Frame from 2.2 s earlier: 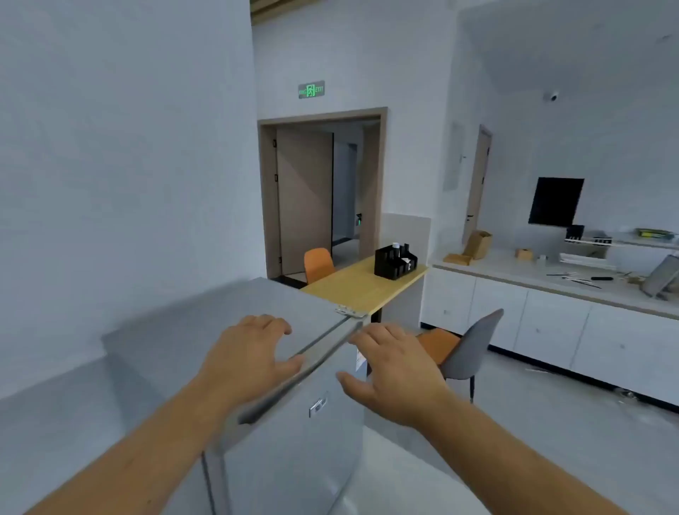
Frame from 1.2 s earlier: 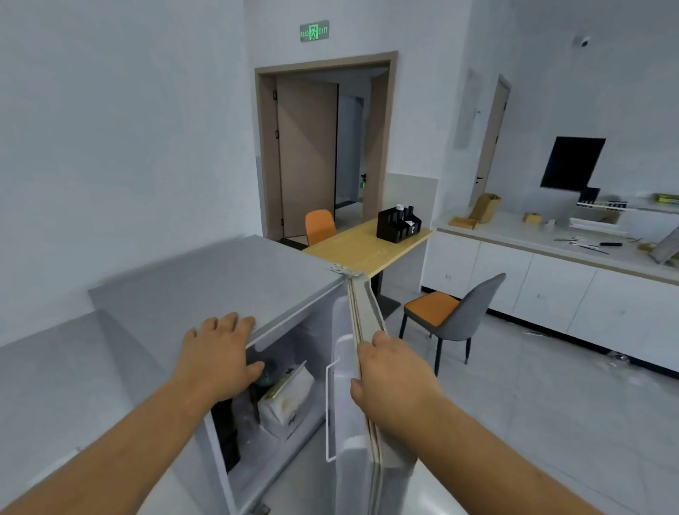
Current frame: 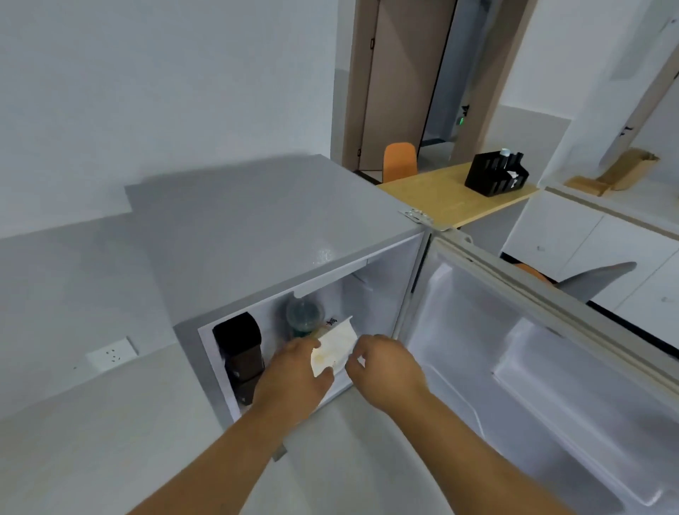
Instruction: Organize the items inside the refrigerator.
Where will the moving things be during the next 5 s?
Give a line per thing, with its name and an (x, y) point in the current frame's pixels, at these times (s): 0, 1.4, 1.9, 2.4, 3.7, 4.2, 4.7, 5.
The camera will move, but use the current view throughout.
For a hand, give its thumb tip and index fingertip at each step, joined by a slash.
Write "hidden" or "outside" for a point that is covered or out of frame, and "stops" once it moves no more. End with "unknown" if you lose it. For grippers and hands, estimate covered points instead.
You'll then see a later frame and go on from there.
white tea bag package with yellow label: (333, 350) (335, 329) (341, 311) stops
clear plastic cup: hidden hidden (312, 325) (318, 358) (307, 367) (315, 363) hidden hidden
dark brown container: (240, 345) (240, 345) (240, 345) (240, 345) (240, 345) (240, 345) (240, 345) (256, 332)
dark brown container: (246, 387) (246, 387) (246, 387) (246, 387) (246, 387) (246, 387) (239, 371) (235, 360)
left hand: (332, 369)/(320, 344) (296, 326)/(297, 324) (302, 326)/(304, 319) (314, 363)/(297, 360) (291, 368)/(293, 372) (303, 360)/(308, 366) (242, 342)/(267, 349) (259, 331)/(277, 334)
right hand: (351, 354)/(353, 355) (333, 299)/(332, 289) (337, 325)/(327, 313) (335, 359)/(339, 345) (308, 360)/(310, 333) (318, 353)/(321, 323) (250, 326)/(262, 342) (272, 320)/(275, 331)

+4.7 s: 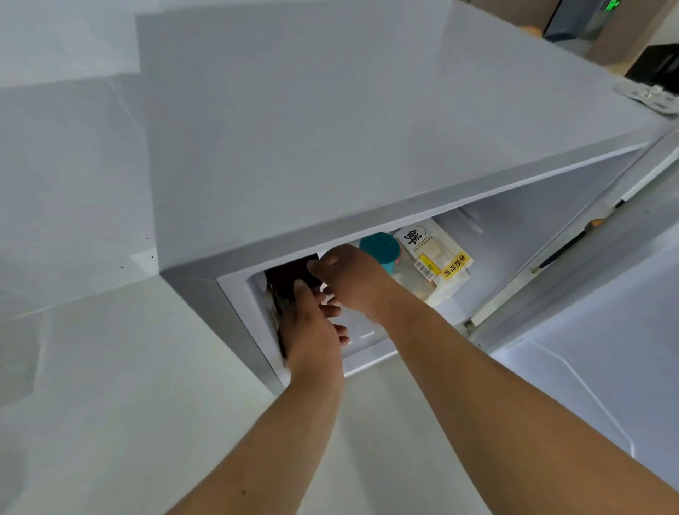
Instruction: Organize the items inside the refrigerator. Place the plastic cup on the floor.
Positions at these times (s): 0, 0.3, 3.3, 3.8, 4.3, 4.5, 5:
clear plastic cup: hidden hidden (404, 305) (397, 309) (408, 338) (446, 398) outside
dark brown container: (294, 281) (318, 270) (357, 296) stops
dark brown container: (294, 310) (287, 300) (318, 300) stops
left hand: (297, 282)/(330, 295) (322, 271)/(347, 279) (352, 346)/(350, 340) (385, 296)/(381, 307) (404, 317)/(390, 323) (443, 372)/(427, 368) outside
right hand: (310, 260)/(324, 283) (340, 257)/(344, 273) (415, 310)/(410, 313) (409, 281)/(413, 305) (420, 322)/(423, 323) (460, 376)/(452, 370) outside

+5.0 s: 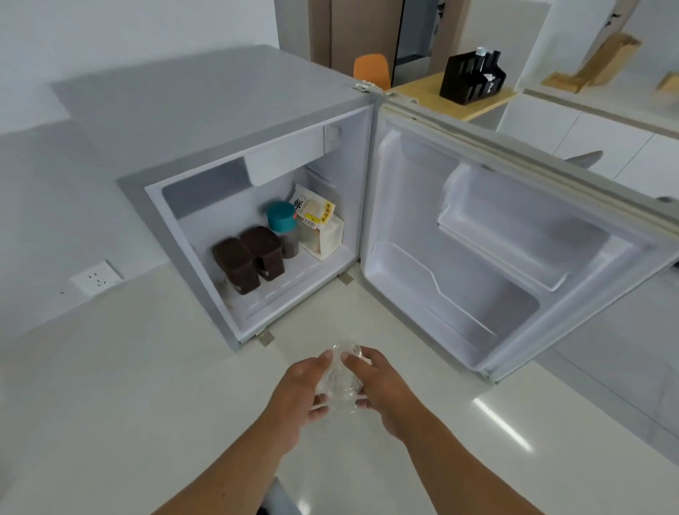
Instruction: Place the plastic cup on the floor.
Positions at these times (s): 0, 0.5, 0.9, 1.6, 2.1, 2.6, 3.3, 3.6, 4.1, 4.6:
clear plastic cup: (342, 377) (218, 376) (179, 367) (194, 351) (197, 351) (191, 355) (187, 359) (181, 350) (185, 352) (190, 354)
left hand: (330, 351)/(331, 360) (202, 358)/(208, 367) (163, 348)/(169, 357) (171, 343)/(168, 347) (200, 341)/(187, 324) (165, 339)/(148, 323) (159, 333)/(141, 315) (166, 338)/(149, 315) (174, 342)/(163, 324) (147, 369)/(152, 389)
right hand: (343, 355)/(347, 350) (213, 358)/(230, 354) (172, 347)/(196, 345) (177, 362)/(219, 344) (192, 380)/(225, 349) (190, 379)/(207, 380) (209, 368)/(212, 373) (212, 367)/(212, 370) (208, 351)/(218, 353) (211, 358)/(227, 357)

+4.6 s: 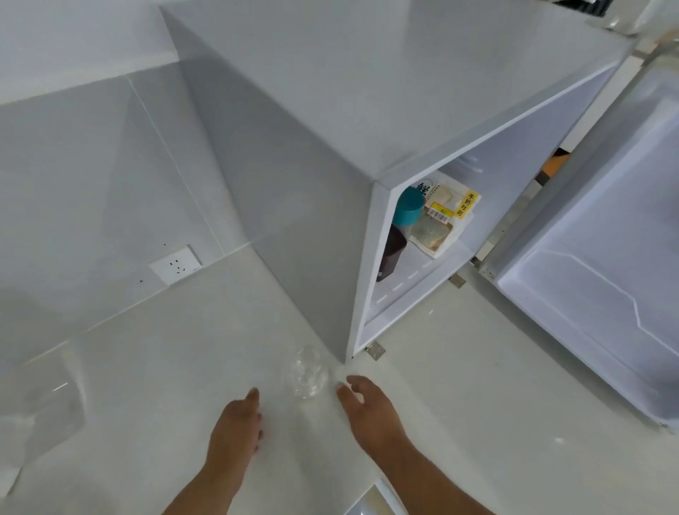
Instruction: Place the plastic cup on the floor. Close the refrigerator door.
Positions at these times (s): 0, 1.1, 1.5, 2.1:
gray refrigerator door: (605, 255) outside outside (588, 248)
left hand: (259, 388)/(264, 411) (554, 107)/(491, 58) (529, 90)/(503, 59) (566, 69)/(523, 63)
right hand: (339, 383)/(346, 377) outside outside (569, 220)/(538, 153)

